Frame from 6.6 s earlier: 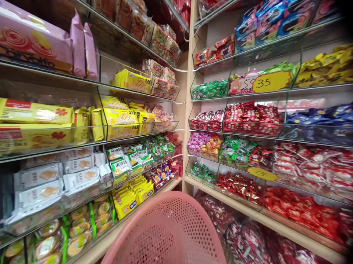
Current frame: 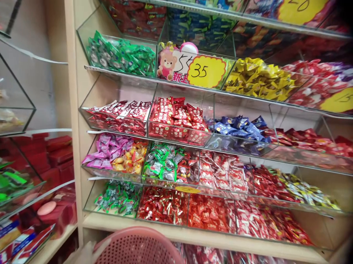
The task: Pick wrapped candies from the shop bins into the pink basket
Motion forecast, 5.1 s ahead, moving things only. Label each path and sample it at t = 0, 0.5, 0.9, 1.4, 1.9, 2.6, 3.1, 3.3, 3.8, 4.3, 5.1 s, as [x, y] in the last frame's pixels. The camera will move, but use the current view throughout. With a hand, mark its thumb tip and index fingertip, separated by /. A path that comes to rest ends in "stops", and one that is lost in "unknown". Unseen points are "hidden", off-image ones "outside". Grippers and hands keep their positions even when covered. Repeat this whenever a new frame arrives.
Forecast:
pink perforated plastic basket: [138, 249] [140, 247] [141, 251] [140, 254] outside outside outside outside outside outside outside
green wrapped candy: hidden hidden hidden hidden [171, 204] outside outside outside hidden hidden hidden
green wrapped candy: hidden hidden hidden [180, 154] [183, 159] [166, 253] outside outside outside outside outside
left hand: [105, 242]/[99, 253] [108, 245]/[101, 250] [112, 238]/[101, 253] [106, 242]/[94, 259] [110, 242]/[96, 258] [112, 246]/[96, 262] [111, 246]/outside [111, 246]/outside [108, 248]/outside [105, 249]/outside [94, 259]/outside

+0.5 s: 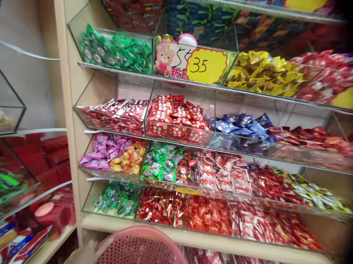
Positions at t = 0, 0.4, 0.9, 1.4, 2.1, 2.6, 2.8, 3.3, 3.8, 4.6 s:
pink perforated plastic basket: [139, 249] [140, 253] [139, 257] outside outside outside outside outside outside outside
green wrapped candy: hidden hidden hidden [168, 208] outside outside outside hidden hidden hidden
green wrapped candy: hidden hidden [179, 153] [182, 159] [164, 257] outside outside outside outside outside
left hand: [106, 247]/[99, 251] [109, 240]/[99, 256] [104, 244]/[92, 261] [107, 244]/[93, 261] [109, 249]/outside [109, 248]/outside [108, 249]/outside [106, 250]/outside [103, 251]/outside [91, 261]/outside

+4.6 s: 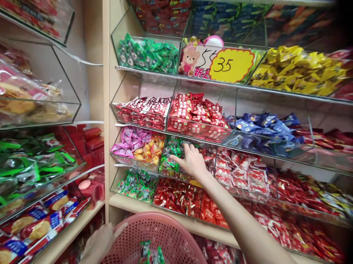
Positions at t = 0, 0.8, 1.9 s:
pink perforated plastic basket: [153, 242] [155, 241] outside
green wrapped candy: hidden [184, 148] [181, 200]
left hand: [119, 229]/[114, 233] [120, 225]/[114, 235] [125, 225]/[114, 236]
right hand: [171, 155]/[182, 146] [178, 149]/[182, 143] [184, 210]/[184, 195]

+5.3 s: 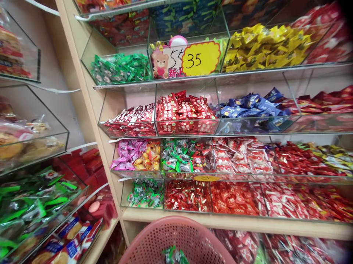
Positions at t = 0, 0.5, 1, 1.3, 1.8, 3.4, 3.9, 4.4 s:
green wrapped candy: hidden hidden [179, 147] [183, 162] [178, 250] hidden hidden hidden

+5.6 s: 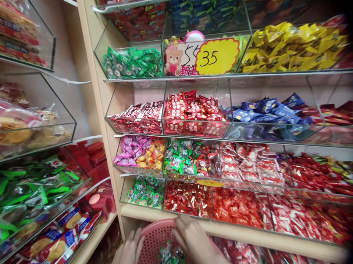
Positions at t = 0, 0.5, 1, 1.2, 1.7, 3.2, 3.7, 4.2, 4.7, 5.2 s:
pink perforated plastic basket: [174, 245] [174, 245] [174, 245] [174, 245] [174, 245] [174, 245] [174, 245] [174, 245] outside outside
green wrapped candy: hidden [191, 169] [188, 167] [188, 166] [187, 179] [172, 247] [172, 247] [172, 247] hidden hidden
green wrapped candy: hidden hidden hidden hidden hidden hidden [178, 158] [188, 150] [201, 207] [190, 248]
right hand: [176, 230]/[176, 230] [201, 169]/[199, 171] [195, 167]/[193, 169] [197, 161]/[196, 164] [194, 180]/[197, 184] [178, 179]/[178, 174] [178, 163]/[178, 156] [189, 149]/[186, 154] [212, 214]/[207, 207] [197, 238]/[196, 251]

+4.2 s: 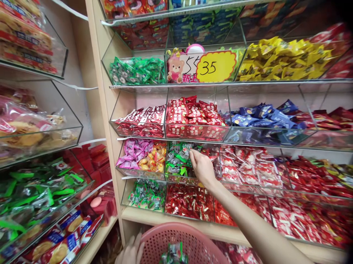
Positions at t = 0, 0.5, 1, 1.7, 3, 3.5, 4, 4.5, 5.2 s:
pink perforated plastic basket: [179, 246] outside outside outside stops
green wrapped candy: [189, 153] [203, 209] [193, 251] [177, 250] [168, 239] [157, 234] [164, 236] [167, 237] outside
right hand: [191, 152]/[188, 157] [214, 216]/[209, 209] [199, 241]/[199, 255] [183, 239]/[183, 253] outside/[172, 251] [204, 259]/[194, 243] [205, 258]/[195, 246] [205, 259]/[195, 248] outside/[187, 252]

